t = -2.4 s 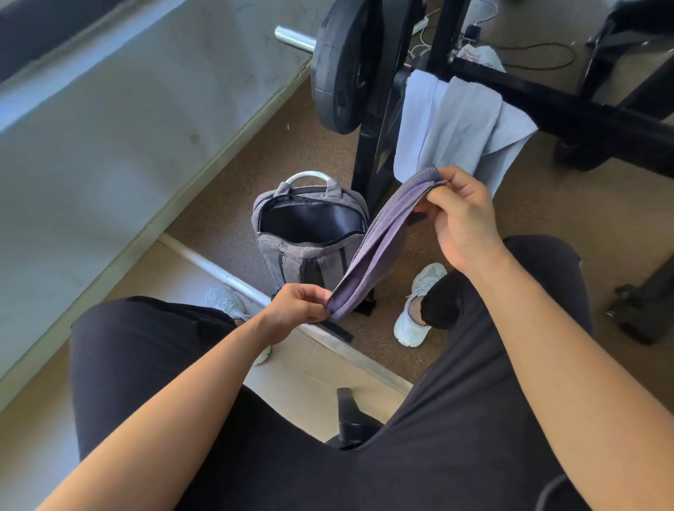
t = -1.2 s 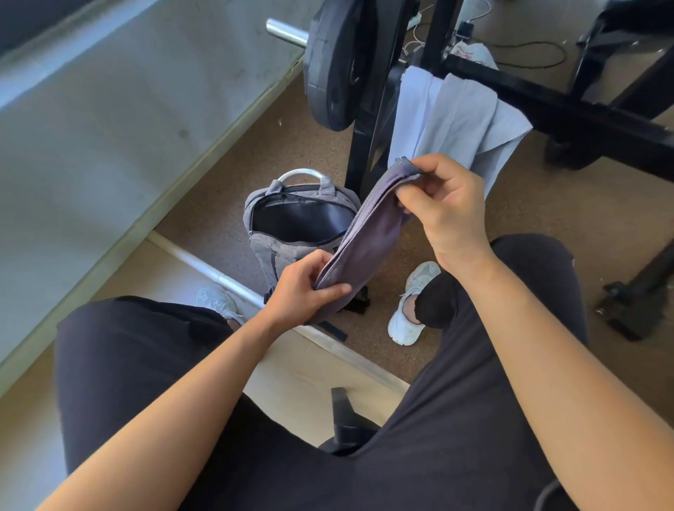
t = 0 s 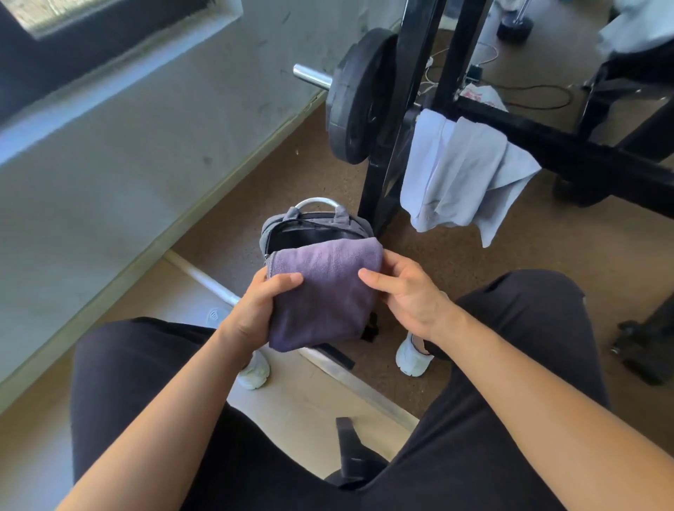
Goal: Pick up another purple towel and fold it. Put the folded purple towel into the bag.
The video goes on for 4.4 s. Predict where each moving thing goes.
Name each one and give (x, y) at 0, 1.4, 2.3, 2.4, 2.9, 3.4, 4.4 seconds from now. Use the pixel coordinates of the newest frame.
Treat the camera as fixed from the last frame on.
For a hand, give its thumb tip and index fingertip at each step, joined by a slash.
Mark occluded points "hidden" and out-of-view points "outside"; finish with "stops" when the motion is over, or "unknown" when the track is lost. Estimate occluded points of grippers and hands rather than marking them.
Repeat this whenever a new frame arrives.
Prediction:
purple towel: (323, 292) (343, 287) (329, 268) (331, 274) (334, 287) (336, 302) (351, 225)
left hand: (308, 282)/(313, 274) (312, 261)/(338, 268) (307, 284)/(315, 263) (306, 285)/(317, 265) (293, 284)/(308, 284) (327, 318)/(318, 276) (303, 252)/(306, 238)
right hand: (360, 273)/(351, 258) (374, 270)/(360, 243) (369, 268)/(368, 248) (367, 274)/(359, 248) (371, 278)/(361, 274) (350, 310)/(359, 287) (363, 243)/(361, 222)

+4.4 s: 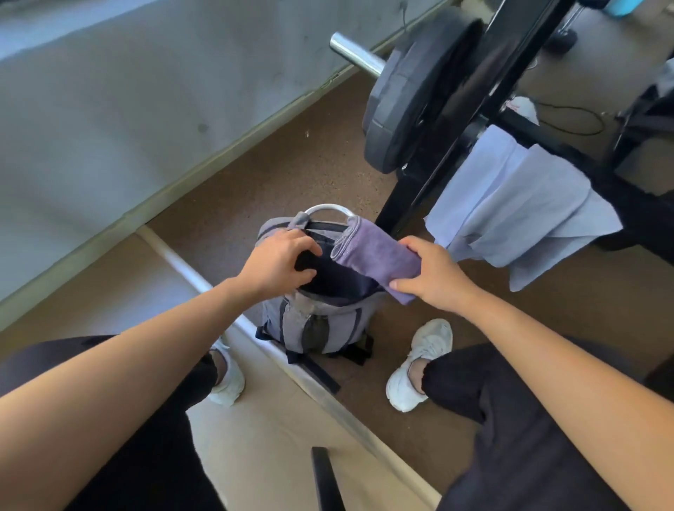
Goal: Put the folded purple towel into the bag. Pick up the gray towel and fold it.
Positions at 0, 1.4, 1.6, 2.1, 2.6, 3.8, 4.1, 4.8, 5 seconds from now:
gray towel: (537, 213) (537, 213) (537, 213) (537, 213) (537, 213) (562, 259) (514, 286) (455, 346) (454, 348)
left hand: (309, 274)/(315, 257) (320, 329)/(299, 250) (321, 329)/(302, 249) (321, 317)/(312, 246) (356, 280)/(358, 273) (521, 216)/(538, 151) (496, 229)/(526, 170) (475, 330)/(503, 303) (454, 364)/(466, 326)
right hand: (387, 281)/(389, 254) (342, 333)/(337, 306) (346, 336)/(337, 306) (333, 313)/(331, 289) (436, 246)/(433, 239) (636, 268)/(612, 268) (575, 279)/(575, 281) (504, 306)/(488, 314) (478, 314)/(475, 333)

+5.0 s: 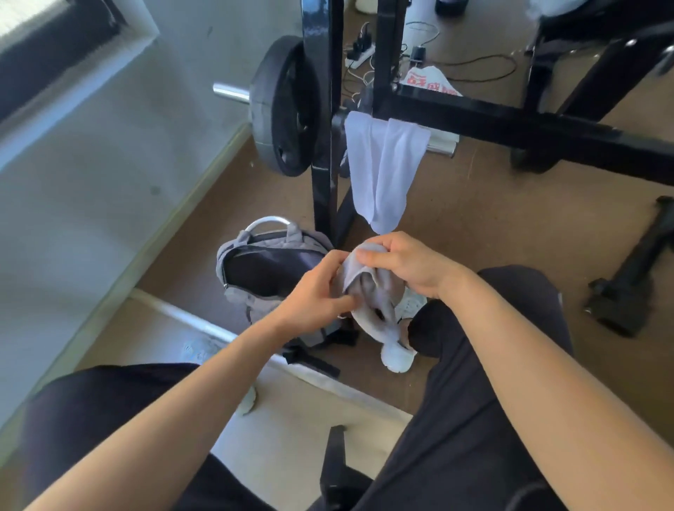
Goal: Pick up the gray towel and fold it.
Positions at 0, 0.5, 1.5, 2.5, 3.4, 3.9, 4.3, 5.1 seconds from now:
gray towel: (373, 292) (280, 387) (306, 323) (291, 321) (286, 364) (279, 363) (294, 380) (273, 386)
left hand: (355, 299)/(358, 269) (296, 326)/(290, 317) (221, 362)/(229, 370) (184, 340)/(187, 334) (267, 346)/(292, 318) (268, 337)/(272, 309) (269, 346)/(273, 310) (273, 347)/(270, 308)
right hand: (355, 256)/(355, 270) (294, 338)/(279, 303) (348, 245)/(345, 253) (375, 263)/(374, 262) (290, 357)/(275, 339) (282, 356)/(275, 357) (276, 359)/(268, 352) (275, 357)/(269, 337)

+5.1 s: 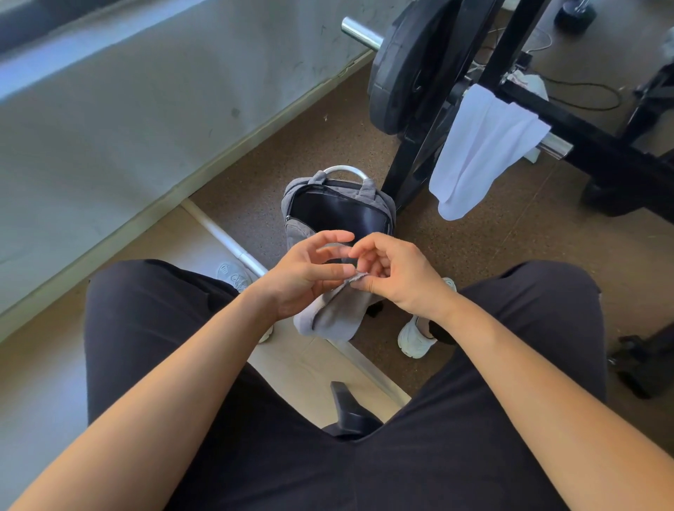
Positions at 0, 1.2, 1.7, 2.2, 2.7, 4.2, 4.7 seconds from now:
gray towel: (337, 309) (385, 295) (402, 269) (399, 273) (417, 260) (456, 255) (453, 251)
left hand: (351, 274)/(355, 239) (367, 306)/(362, 292) (351, 294)/(340, 304) (341, 305)/(329, 307) (349, 313)/(353, 314) (399, 318)/(405, 307) (403, 307)/(395, 311)
right hand: (351, 282)/(351, 263) (402, 245)/(400, 237) (432, 218)/(434, 212) (435, 211)/(434, 208) (441, 212)/(441, 208) (484, 201)/(485, 196) (495, 187)/(493, 182)

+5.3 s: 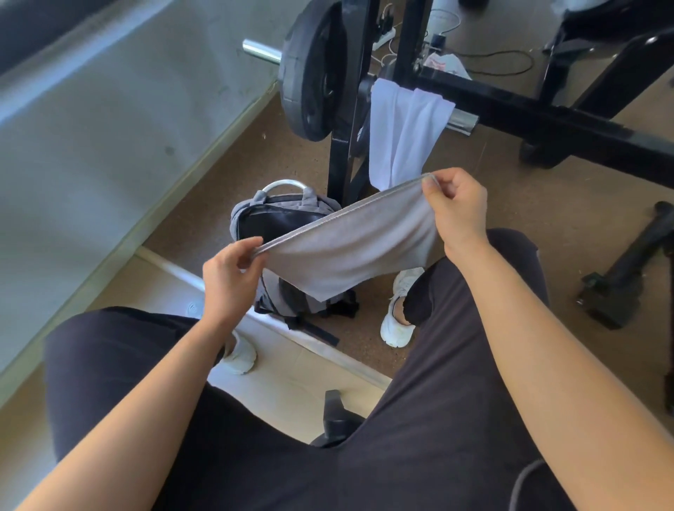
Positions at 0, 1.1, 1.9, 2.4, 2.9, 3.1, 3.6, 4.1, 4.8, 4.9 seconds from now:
gray towel: (353, 240) (304, 291) (325, 286) (316, 270) (315, 280) (325, 298) (315, 290) (306, 264) (284, 276) (288, 280)
left hand: (262, 255)/(260, 241) (308, 269)/(303, 276) (306, 292)/(310, 265) (285, 248)/(289, 237) (284, 253)/(284, 257) (296, 261)/(286, 270) (293, 271)/(281, 285) (264, 229)/(285, 231) (221, 241)/(252, 236) (217, 240)/(256, 241)
right hand: (427, 181)/(427, 179) (307, 264)/(308, 258) (341, 250)/(340, 239) (352, 236)/(357, 229) (343, 240)/(348, 236) (342, 250)/(348, 245) (344, 269)/(352, 266) (335, 229)/(323, 236) (313, 258)/(299, 249) (316, 251)/(305, 243)

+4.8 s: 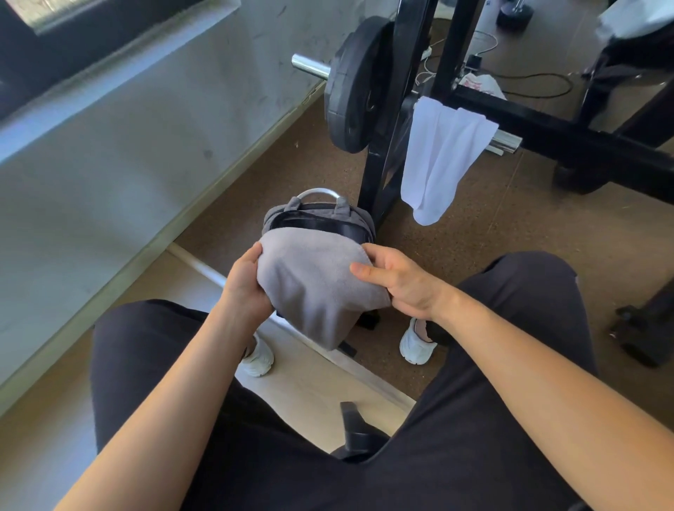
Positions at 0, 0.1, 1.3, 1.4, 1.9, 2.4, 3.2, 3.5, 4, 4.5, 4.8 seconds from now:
gray towel: (319, 282) (323, 288) (334, 280) (340, 279) (343, 272) (347, 269) (336, 263) (335, 270) (349, 291) (367, 310) (371, 267)
left hand: (261, 244)/(290, 242) (257, 243)/(293, 246) (318, 266)/(314, 251) (322, 274)/(315, 247) (316, 273)/(326, 249) (322, 271)/(310, 252) (306, 278)/(310, 231) (286, 263)/(310, 252) (331, 291)/(312, 273) (355, 317)/(351, 272) (310, 243)/(312, 250)
right hand: (351, 267)/(337, 257) (355, 261)/(343, 252) (358, 270)/(361, 259) (360, 263)/(365, 258) (377, 235)/(360, 243) (362, 263)/(352, 254) (372, 257)/(353, 235) (383, 258)/(366, 261) (360, 275)/(380, 275) (360, 319)/(356, 302) (367, 272)/(368, 254)

